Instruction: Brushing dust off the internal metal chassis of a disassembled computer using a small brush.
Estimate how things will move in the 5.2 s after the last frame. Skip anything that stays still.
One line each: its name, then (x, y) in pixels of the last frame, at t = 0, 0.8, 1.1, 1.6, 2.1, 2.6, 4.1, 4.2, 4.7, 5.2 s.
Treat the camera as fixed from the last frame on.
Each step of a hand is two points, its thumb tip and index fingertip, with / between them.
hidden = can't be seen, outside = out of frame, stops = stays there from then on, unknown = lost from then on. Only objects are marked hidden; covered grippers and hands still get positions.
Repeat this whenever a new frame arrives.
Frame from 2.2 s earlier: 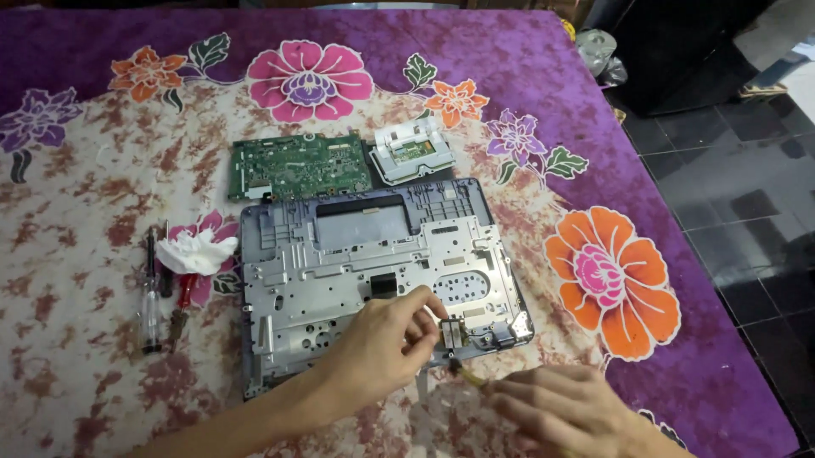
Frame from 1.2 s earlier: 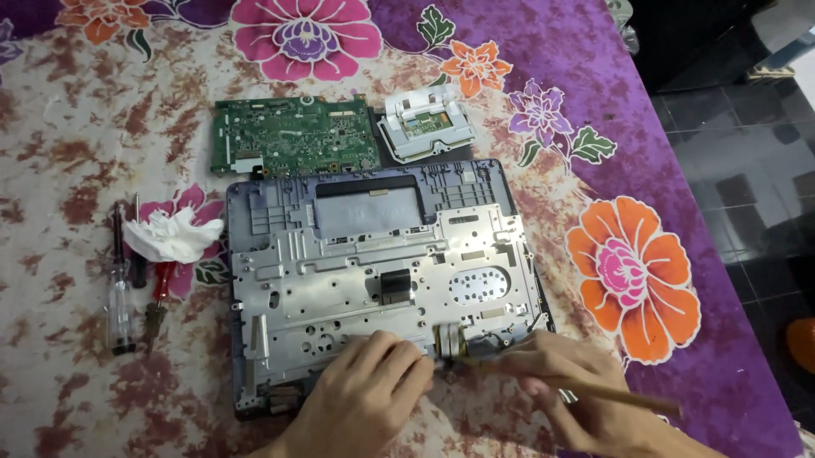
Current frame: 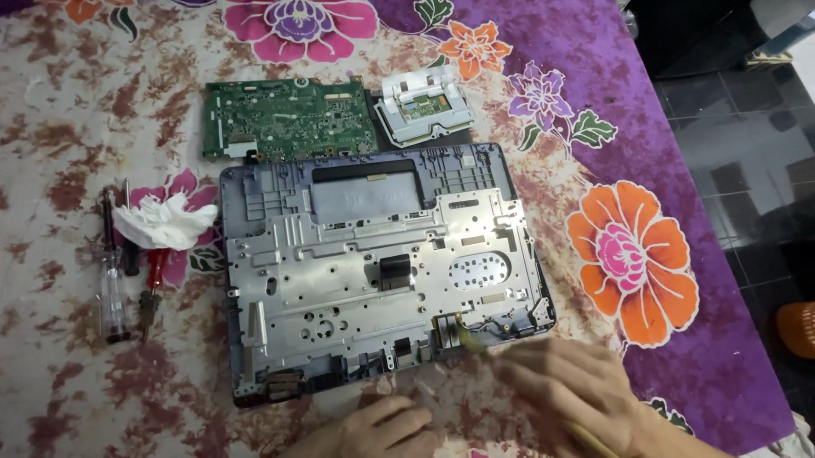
small wooden-handled brush: (535, 397) (537, 414) (520, 417) (517, 389) (537, 372) (526, 337) (517, 375) (512, 376) (512, 407) (520, 378)
thin cable with white and yellow connector: (447, 331) (449, 318) (451, 312) stops
left hand: outside/(446, 435) (409, 318)/(450, 317) (411, 317)/(455, 305) (404, 318)/(453, 304) (408, 315)/(453, 300) (409, 312)/(452, 297) stops
right hand: (517, 398)/(497, 373) (486, 392)/(466, 367) (496, 407)/(463, 374) (497, 372)/(481, 367) (495, 356)/(480, 349) (486, 348)/(482, 348) (475, 374)/(463, 367) (473, 370)/(463, 362) (475, 400)/(458, 386) (480, 386)/(458, 377)

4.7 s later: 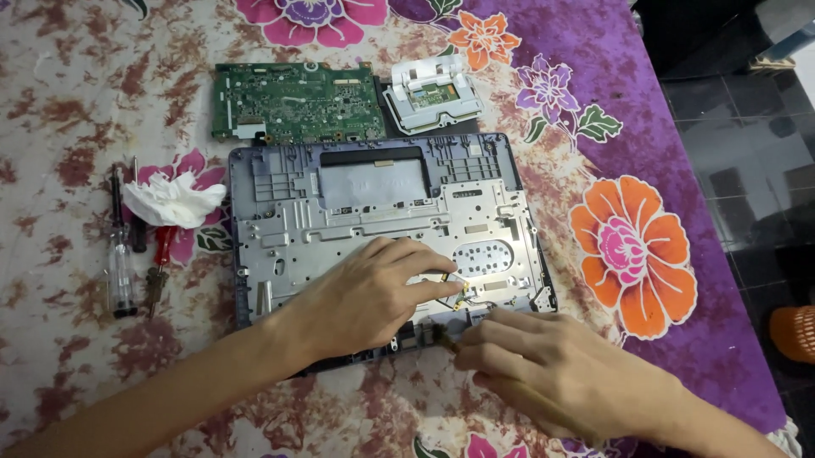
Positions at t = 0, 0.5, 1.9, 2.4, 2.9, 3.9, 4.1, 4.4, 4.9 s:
small wooden-handled brush: (516, 385) (524, 357) (544, 315) (558, 324) (556, 330) (576, 378) (587, 387) (576, 389) (606, 392)
right hand: (480, 377)/(463, 365) (485, 364)/(463, 357) (514, 333)/(504, 336) (522, 336)/(507, 332) (519, 336)/(506, 333) (537, 367)/(516, 349) (533, 366)/(520, 348) (538, 376)/(511, 345) (560, 384)/(526, 365)

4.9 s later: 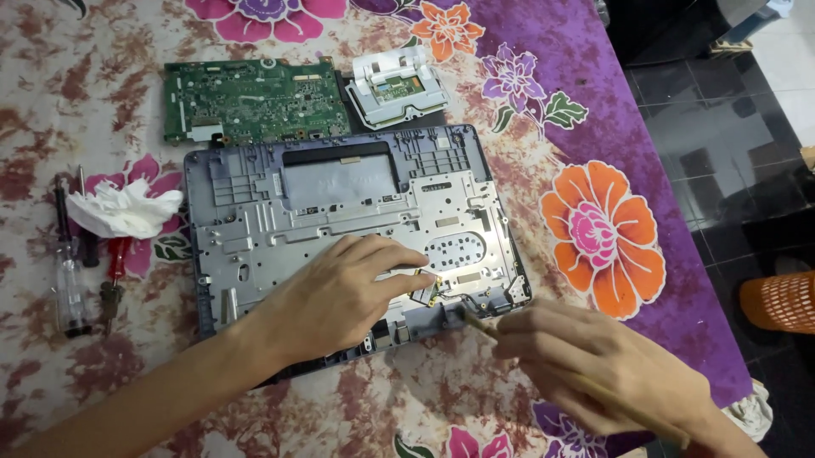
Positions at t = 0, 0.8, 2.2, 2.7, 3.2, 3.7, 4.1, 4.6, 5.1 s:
small wooden-handled brush: (573, 378) (549, 360) (576, 337) (578, 342) (602, 338) (584, 338) (575, 347) (598, 349) (595, 313)
right hand: (528, 373)/(495, 356) (509, 352)/(486, 344) (534, 328)/(506, 325) (542, 324)/(513, 320) (558, 318)/(534, 316) (542, 321)/(522, 313) (540, 322)/(526, 322) (563, 328)/(536, 327) (573, 296)/(563, 299)

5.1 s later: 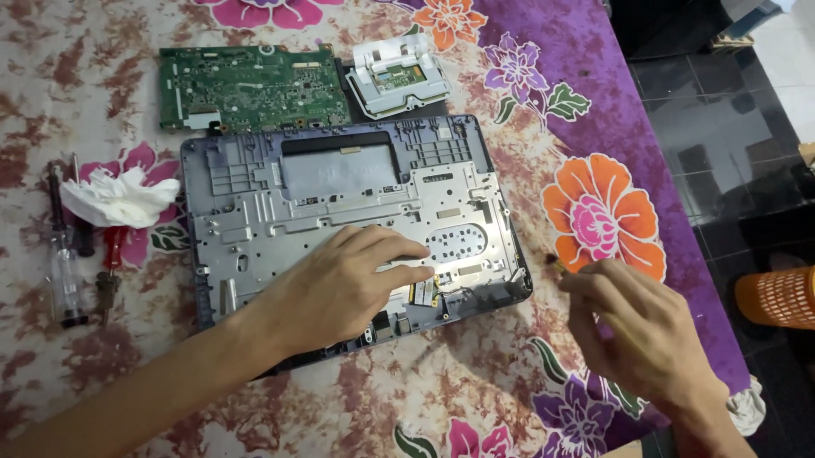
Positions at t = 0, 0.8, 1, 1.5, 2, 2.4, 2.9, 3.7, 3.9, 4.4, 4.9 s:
small wooden-handled brush: (599, 305) (560, 371) (557, 371) (514, 363) (509, 369) (510, 366) (506, 358) (502, 347) (474, 364) (476, 352) (465, 329)
left hand: (379, 281)/(429, 272) (379, 283)/(428, 273) (381, 285)/(429, 272) (397, 284)/(433, 259) (394, 287)/(419, 277) (395, 286)/(421, 274) (393, 287)/(421, 276) (398, 288)/(421, 275) (395, 286)/(422, 275) stops
right hand: (576, 289)/(566, 291) (517, 358)/(500, 345) (513, 356)/(490, 354) (465, 357)/(448, 339) (467, 343)/(453, 338) (467, 347)/(457, 334) (464, 355)/(438, 347) (457, 341)/(432, 344) (434, 359)/(411, 360) (432, 340)/(407, 344) (425, 350)/(413, 358)

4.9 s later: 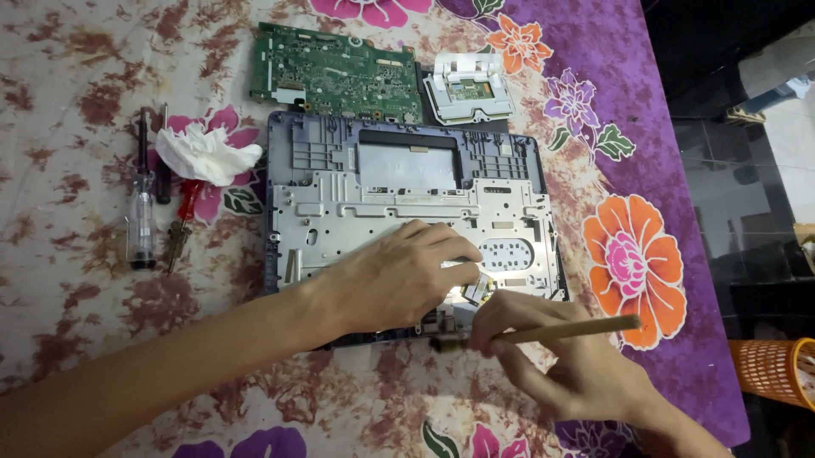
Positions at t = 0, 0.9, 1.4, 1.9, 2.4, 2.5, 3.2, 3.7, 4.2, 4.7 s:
small wooden-handled brush: (537, 333) (516, 304) (536, 303) (530, 339) (540, 329) (543, 335) (542, 356) (535, 335) (536, 347) (524, 313)
left hand: (448, 281)/(476, 278) (443, 282)/(476, 278) (441, 288)/(475, 278) (449, 281)/(475, 276) (446, 277)/(476, 277) (447, 282)/(476, 277) (447, 286)/(475, 277) (442, 273)/(473, 277) (397, 347)/(404, 312) (386, 342)/(401, 318)
right hand: (496, 347)/(479, 353) (471, 317)/(468, 324) (489, 310)/(477, 314) (478, 342)/(479, 341) (492, 332)/(481, 332) (491, 330)/(488, 325) (487, 340)/(488, 330) (488, 325)/(494, 326) (475, 343)/(468, 327) (476, 327)/(456, 327)

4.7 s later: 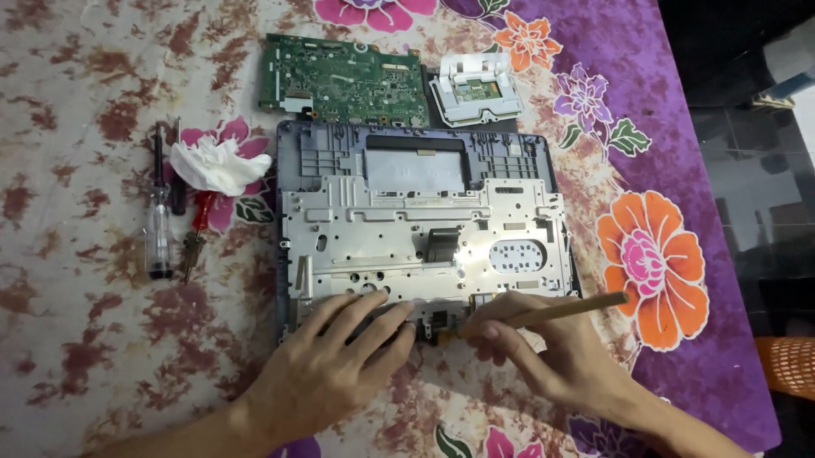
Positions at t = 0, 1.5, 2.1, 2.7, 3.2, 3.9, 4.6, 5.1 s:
small wooden-handled brush: (535, 317) (534, 323) (541, 370) (533, 384) (528, 362) (535, 390) stops
right hand: (485, 331)/(465, 331) (483, 335)/(466, 327) (489, 355)/(475, 343) (492, 366)/(478, 357) (493, 342)/(479, 324) (484, 378)/(471, 360) (484, 380)/(474, 369) (483, 378)/(471, 362)

